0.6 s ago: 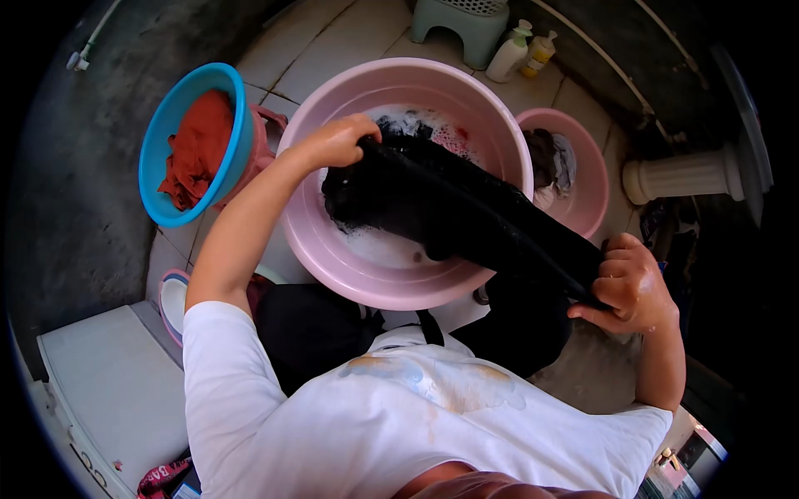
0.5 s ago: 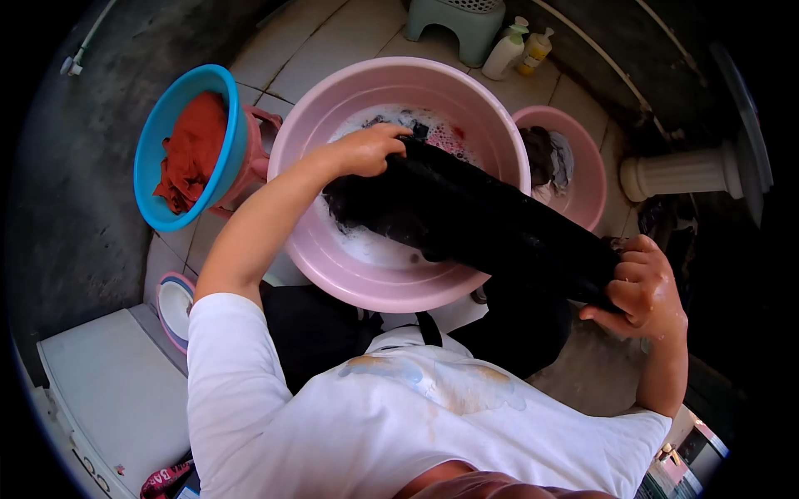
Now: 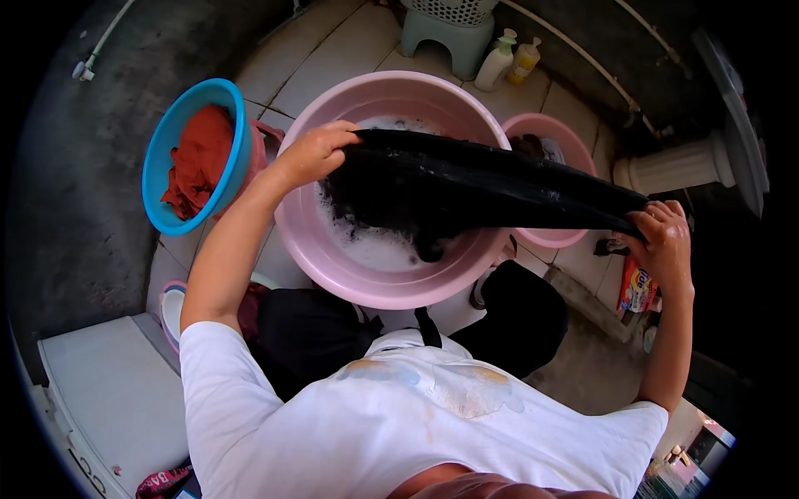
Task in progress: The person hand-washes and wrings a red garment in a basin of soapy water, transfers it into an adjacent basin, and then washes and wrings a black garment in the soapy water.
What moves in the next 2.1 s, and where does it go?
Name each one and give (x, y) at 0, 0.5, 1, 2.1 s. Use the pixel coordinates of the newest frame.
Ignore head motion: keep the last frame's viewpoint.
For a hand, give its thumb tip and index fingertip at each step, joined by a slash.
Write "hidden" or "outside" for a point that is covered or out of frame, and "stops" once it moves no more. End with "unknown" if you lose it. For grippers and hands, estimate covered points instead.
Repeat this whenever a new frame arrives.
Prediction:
wet black garment: (449, 185) (442, 180) (438, 161) (408, 164)
left hand: (338, 154)/(358, 143) (295, 157)/(317, 146) (317, 120)/(330, 105) (330, 134)/(335, 130)
right hand: (623, 235)/(635, 216) (645, 189)/(647, 164) (599, 123)/(603, 116) (439, 98)/(466, 71)

